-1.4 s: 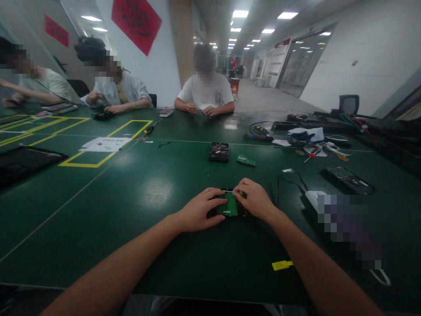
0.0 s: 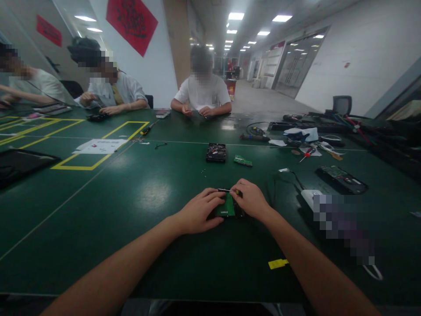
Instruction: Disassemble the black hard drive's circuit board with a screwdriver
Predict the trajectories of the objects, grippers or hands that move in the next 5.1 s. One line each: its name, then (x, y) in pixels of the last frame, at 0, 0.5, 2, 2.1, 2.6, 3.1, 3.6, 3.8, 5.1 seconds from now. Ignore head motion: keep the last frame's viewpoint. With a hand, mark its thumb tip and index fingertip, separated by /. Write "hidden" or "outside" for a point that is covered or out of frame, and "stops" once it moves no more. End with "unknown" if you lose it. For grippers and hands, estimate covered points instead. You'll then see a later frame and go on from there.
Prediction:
yellow and black screwdriver: (237, 192) (236, 192) (259, 173) (259, 172) (259, 170) (266, 173) (270, 181) (274, 189) (276, 173)
black hard drive with green circuit board: (228, 204) (228, 204) (234, 203) (233, 203) (233, 202) (234, 202) (227, 200) (223, 200) (218, 198)
left hand: (221, 222)/(227, 204) (220, 222)/(227, 203) (223, 222)/(228, 196) (223, 220)/(228, 195) (222, 217)/(226, 194) (222, 217)/(227, 194) (215, 215)/(220, 193) (211, 215)/(216, 192) (207, 212)/(213, 190)
right hand: (233, 192)/(231, 194) (233, 192)/(231, 193) (252, 175)/(261, 165) (252, 174)/(260, 163) (253, 174)/(269, 156) (264, 170)/(275, 164) (268, 176)/(279, 174) (276, 185)/(287, 181) (277, 167)/(288, 164)

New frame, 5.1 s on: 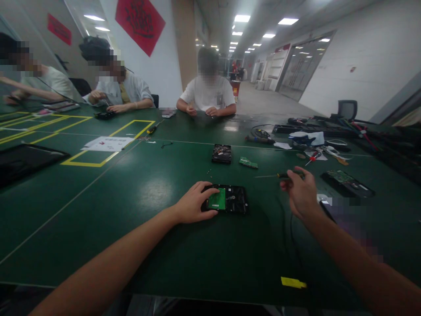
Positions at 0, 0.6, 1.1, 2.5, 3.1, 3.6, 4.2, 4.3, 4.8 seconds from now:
yellow and black screwdriver: (285, 176) (266, 160) (277, 177) (262, 175) (252, 179) (251, 179) (249, 179) (248, 179) (244, 179)
black hard drive with green circuit board: (226, 199) (226, 198) hidden (237, 204) stops
right hand: (286, 170)/(297, 167) (269, 157)/(278, 157) (279, 172)/(291, 172) (257, 176)/(274, 164) (244, 185)/(260, 168) (244, 185)/(260, 168) (241, 185)/(255, 168) (241, 184)/(254, 168) (242, 184)/(250, 168)

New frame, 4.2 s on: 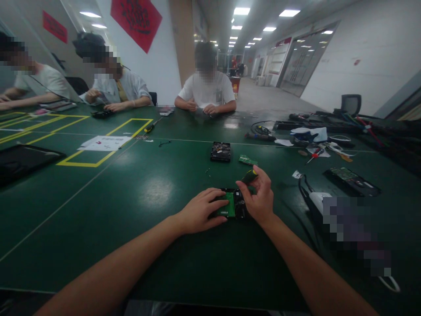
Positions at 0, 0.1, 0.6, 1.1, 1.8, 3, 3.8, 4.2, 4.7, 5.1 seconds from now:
yellow and black screwdriver: (248, 178) (247, 177) (243, 178) (245, 174) (235, 168) (248, 176) (243, 173) (248, 174) stops
left hand: (224, 221)/(230, 203) (224, 220)/(230, 203) (224, 221)/(230, 203) (224, 220)/(230, 203) (224, 221)/(230, 202) (225, 222)/(231, 198) (221, 221)/(226, 195) stops
right hand: (239, 184)/(254, 166) (240, 184)/(253, 166) (241, 183)/(248, 166) (242, 179)/(244, 161) (234, 167)/(229, 158) (241, 179)/(246, 165) (248, 178)/(246, 163) (244, 178)/(249, 163) (243, 179)/(246, 163) (244, 178)/(249, 162)

